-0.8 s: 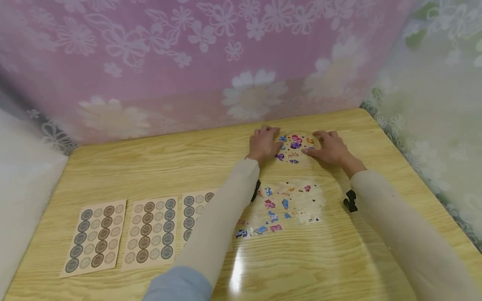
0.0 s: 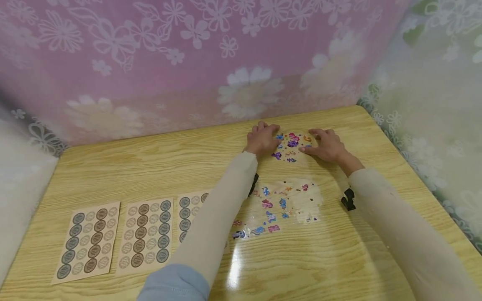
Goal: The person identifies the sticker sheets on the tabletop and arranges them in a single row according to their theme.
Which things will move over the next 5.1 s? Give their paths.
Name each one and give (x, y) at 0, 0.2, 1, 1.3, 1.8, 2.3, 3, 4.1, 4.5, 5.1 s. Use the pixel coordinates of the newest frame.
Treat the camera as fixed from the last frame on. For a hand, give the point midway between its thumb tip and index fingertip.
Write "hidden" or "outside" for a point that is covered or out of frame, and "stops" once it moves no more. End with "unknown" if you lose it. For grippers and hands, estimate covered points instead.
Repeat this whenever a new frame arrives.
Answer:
clear sticker sheet with pink and purple flowers: (292, 147) (292, 147) (292, 147) (292, 147) (293, 148) (292, 148) (314, 160) (352, 193) stops
left hand: (285, 133) (285, 134) (285, 134) (284, 135) (284, 135) (285, 136) (301, 145) (333, 181) stops
right hand: (310, 139) (310, 140) (308, 143) (308, 142) (312, 137) (310, 140) (328, 146) (357, 176) stops

